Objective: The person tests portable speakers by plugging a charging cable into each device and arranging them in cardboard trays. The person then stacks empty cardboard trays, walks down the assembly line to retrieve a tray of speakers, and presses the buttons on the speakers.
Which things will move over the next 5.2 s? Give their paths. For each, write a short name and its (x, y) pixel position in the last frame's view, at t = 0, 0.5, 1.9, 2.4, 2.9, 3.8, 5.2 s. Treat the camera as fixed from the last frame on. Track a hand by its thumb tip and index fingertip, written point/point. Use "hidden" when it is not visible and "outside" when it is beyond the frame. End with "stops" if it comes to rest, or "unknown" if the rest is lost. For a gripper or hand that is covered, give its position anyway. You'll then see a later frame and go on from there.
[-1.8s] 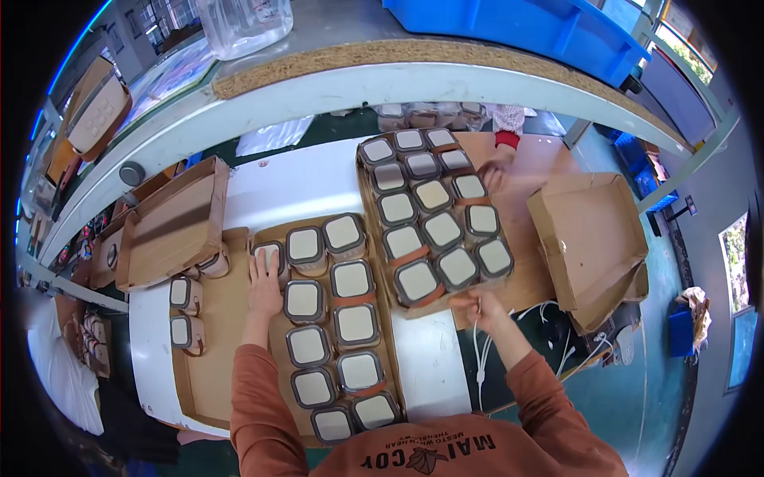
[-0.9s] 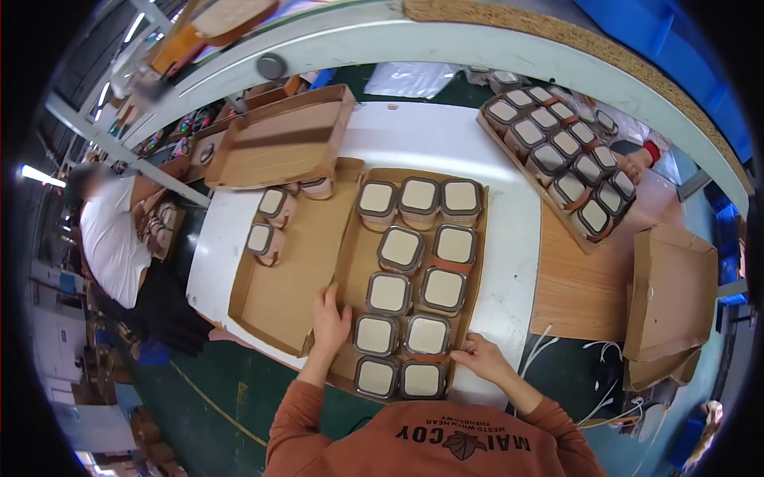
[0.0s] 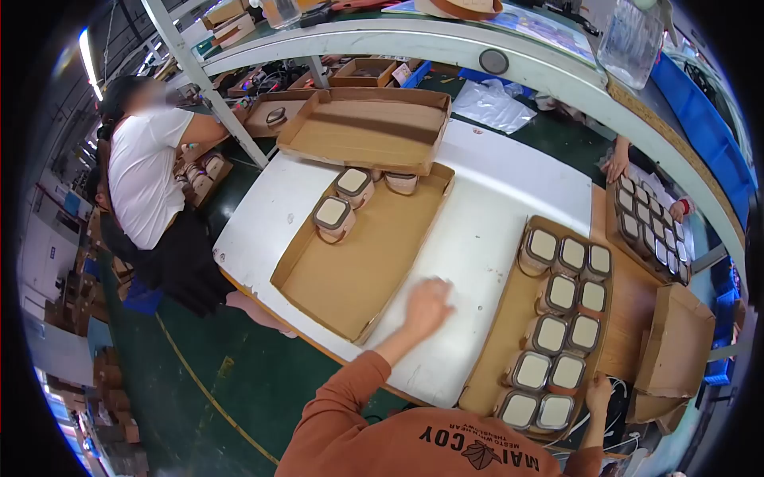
shallow cardboard tray: (364, 250) (367, 257) (454, 295) stops
empty cardboard tray: (368, 129) (368, 129) (380, 124) (421, 118) stops
white charging cable: (597, 411) (580, 429) (607, 417) (599, 391) (585, 386) (619, 377) (576, 350)
beige portable speaker: (334, 218) (334, 218) (334, 218) (443, 285) (456, 287) (551, 375) (506, 396)
beige portable speaker: (355, 186) (355, 186) (355, 186) (355, 186) (355, 186) (355, 186) (466, 276)
left hand: (452, 306)/(450, 284) (420, 279)/(419, 275) (410, 164)/(381, 161) (442, 299)/(462, 267) (466, 308)/(459, 268) (555, 381)/(545, 336) (484, 266)/(472, 251)
right hand: (592, 382)/(594, 382) (584, 394)/(586, 394) (647, 386)/(639, 395) (620, 355)/(623, 345) (574, 366)/(572, 367) (568, 400)/(574, 397) (570, 358)/(566, 358)

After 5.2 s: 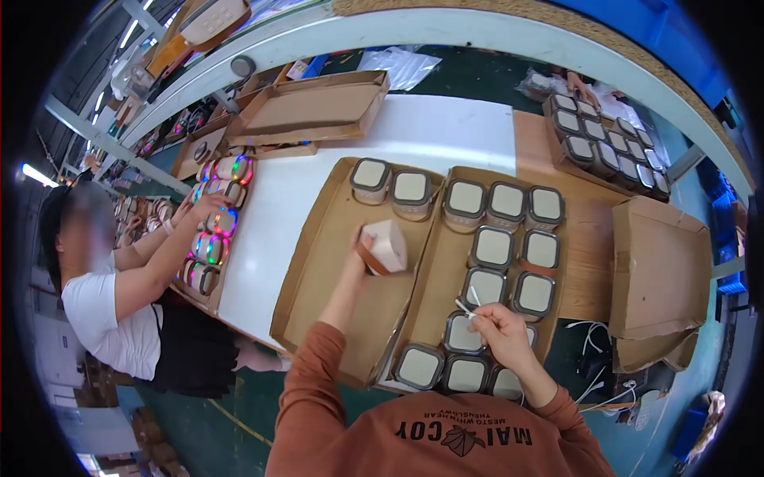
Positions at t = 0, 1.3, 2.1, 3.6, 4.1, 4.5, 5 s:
white charging cable: (473, 310) (458, 346) (483, 313) (450, 312) (481, 309) (481, 312) (488, 299)
beige portable speaker: (383, 247) (440, 319) (432, 309) (432, 323) stops
beige portable speaker: (411, 193) (411, 193) (411, 193) (435, 297) (451, 325) (455, 255) (450, 274)
left hand: (370, 235)/(365, 223) (398, 316)/(433, 271) (427, 332)/(434, 277) (400, 295)/(418, 252) (453, 357)/(435, 280) (438, 270)/(471, 237) (406, 190)/(419, 169)
right hand: (477, 319)/(473, 319) (456, 350)/(461, 345) (481, 330)/(478, 329) (450, 317)/(456, 310) (475, 329)/(480, 322) (494, 319)/(489, 319) (501, 303)/(498, 303)

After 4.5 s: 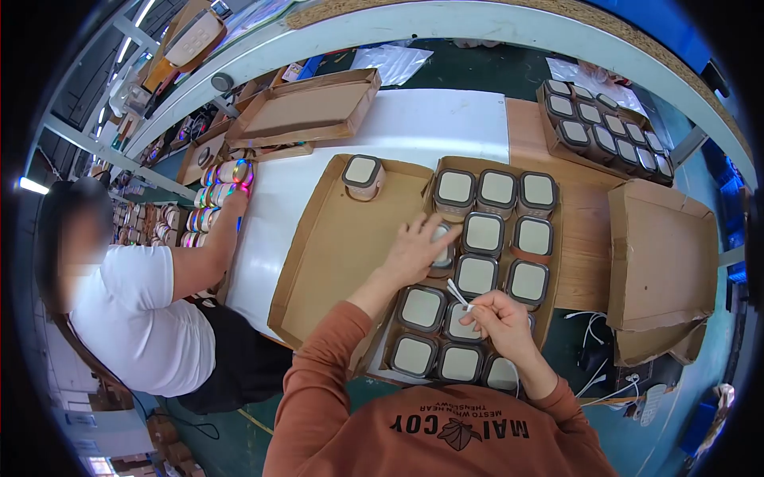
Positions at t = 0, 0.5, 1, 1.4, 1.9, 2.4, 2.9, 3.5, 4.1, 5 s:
cardboard tray of speakers: (477, 274) (477, 274) (477, 274) (477, 274) (477, 274) (477, 274) (477, 274) (481, 273) (481, 213) (454, 131)
white charging cable: (462, 302) (474, 284) (470, 283) (442, 285) (443, 326) (515, 328) (554, 368) (561, 366) (545, 327) (550, 149)
beige portable speaker: (441, 246) (436, 264) (436, 264) (436, 264) (436, 264) (436, 264) (436, 264) (436, 264) (436, 264) hidden
beige portable speaker: (363, 176) (363, 176) (377, 201) (422, 262) (432, 301) (442, 219) (449, 215) (447, 216) (447, 216) hidden
left hand: (426, 261)/(456, 227) (395, 184)/(406, 162) (383, 208)/(370, 176) (381, 251)/(411, 224) (413, 313)/(426, 255) (437, 235)/(430, 183) (441, 240)/(448, 205) (406, 381)/(389, 356) (463, 347)/(453, 328) (513, 161)/(499, 182)
right hand: (475, 309)/(470, 309) (488, 293)/(485, 293) (479, 295)/(476, 296) (447, 288)/(446, 282) (445, 326)/(447, 320) (541, 302)/(536, 306) (546, 380)/(548, 375) (512, 394)/(510, 405) (573, 293)/(574, 298) (580, 169)/(569, 163)

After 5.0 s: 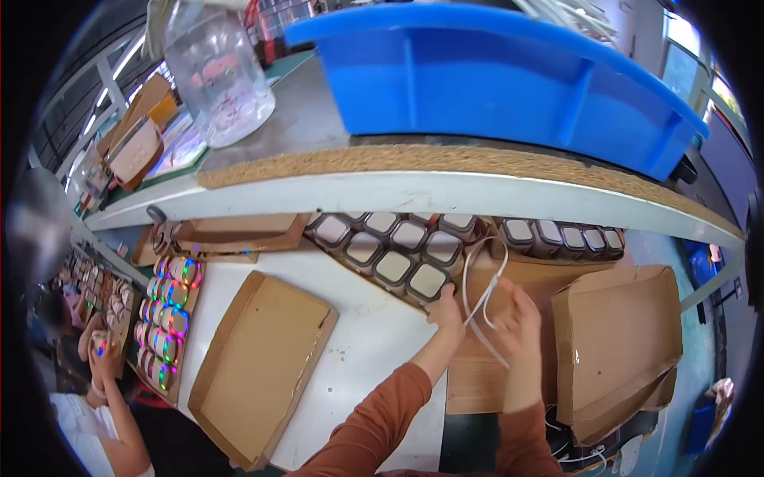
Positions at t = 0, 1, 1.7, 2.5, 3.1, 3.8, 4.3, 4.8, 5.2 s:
cardboard tray of speakers: (392, 248) (393, 219) stops
white charging cable: (480, 286) (477, 395) (470, 449) (471, 424) (451, 421) (496, 440) stops
left hand: (450, 281)/(438, 299) (279, 444)/(268, 435) (290, 457)/(277, 447) (283, 464)/(270, 457) (321, 426)/(316, 408) (383, 408)/(385, 389) (439, 410)/(445, 391) (566, 385)/(547, 377) (578, 383)/(578, 376)
right hand: (517, 289)/(505, 285) (419, 445)/(420, 422) outside/(499, 458) (490, 425)/(486, 415) (429, 423)/(428, 412) (513, 413)/(524, 397) (591, 433)/(598, 423) (628, 414)/(648, 409) (629, 402)/(628, 403)

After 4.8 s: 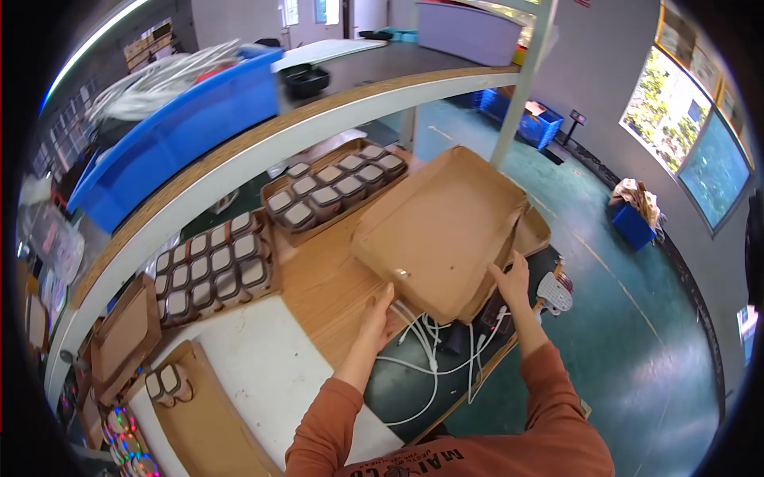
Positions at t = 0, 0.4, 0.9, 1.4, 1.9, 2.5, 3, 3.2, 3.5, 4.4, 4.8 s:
empty cardboard tray: (442, 233) (449, 229) (500, 195) (491, 212) (497, 212) (510, 196) (526, 168) (518, 167) (517, 177) (473, 182) (466, 236)
empty cardboard tray: hidden hidden hidden (470, 272) (488, 269) (500, 247) (511, 222) (520, 221) (523, 227) (519, 215) hidden
left hand: (392, 288)/(386, 295) (412, 280)/(415, 275) (441, 224)/(433, 229) (421, 279)/(404, 276) (439, 237)/(418, 233) (427, 209)/(434, 212) (448, 177)/(457, 180) (457, 163)/(467, 171) (456, 164)/(464, 174) (426, 226)/(439, 220) (368, 354)/(369, 330)
right hand: (490, 267)/(509, 250) (496, 259)/(497, 260) (509, 243)/(511, 247) (516, 247)/(519, 259) (521, 249)/(509, 256) (519, 246)/(513, 256) (534, 248)/(534, 246) (539, 243)/(532, 241) (538, 244)/(531, 243) (533, 222)/(522, 216) (485, 250)/(478, 252)

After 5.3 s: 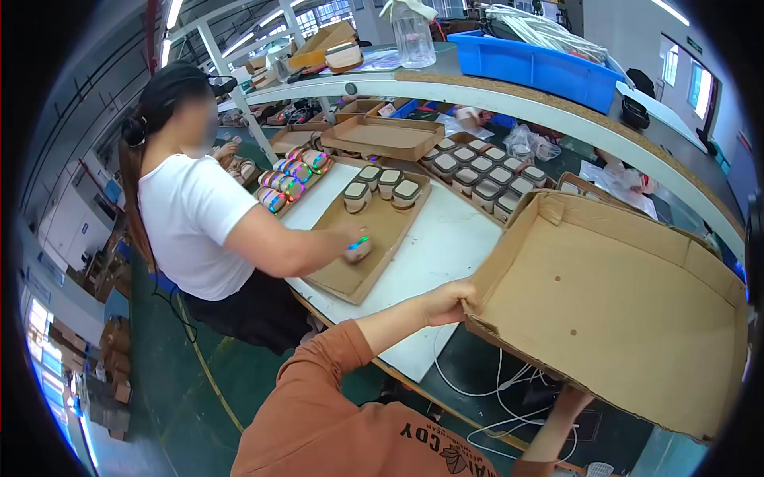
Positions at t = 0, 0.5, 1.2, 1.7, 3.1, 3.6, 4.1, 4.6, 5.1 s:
empty cardboard tray: (603, 310) (512, 294) (516, 284) (499, 281) (131, 392) (125, 372) (121, 338) (110, 307) (114, 285)
empty cardboard tray: hidden hidden (506, 219) (479, 202) hidden hidden hidden (115, 288) (122, 267)
left hand: (478, 302)/(502, 288) (413, 354)/(414, 334) (452, 254)/(448, 264) (417, 279)/(424, 258) (175, 454)/(177, 450) (153, 412)/(156, 411) (137, 377)/(140, 378) (127, 339)/(129, 341) (131, 306)/(135, 307)
right hand: (594, 375)/(593, 361) (536, 354)/(519, 343) (536, 350)/(520, 337) (522, 353)/(509, 349) (158, 377)/(161, 377) (141, 350)/(142, 351) (135, 328)/(137, 324) (118, 287)/(126, 290) (123, 268)/(127, 264)

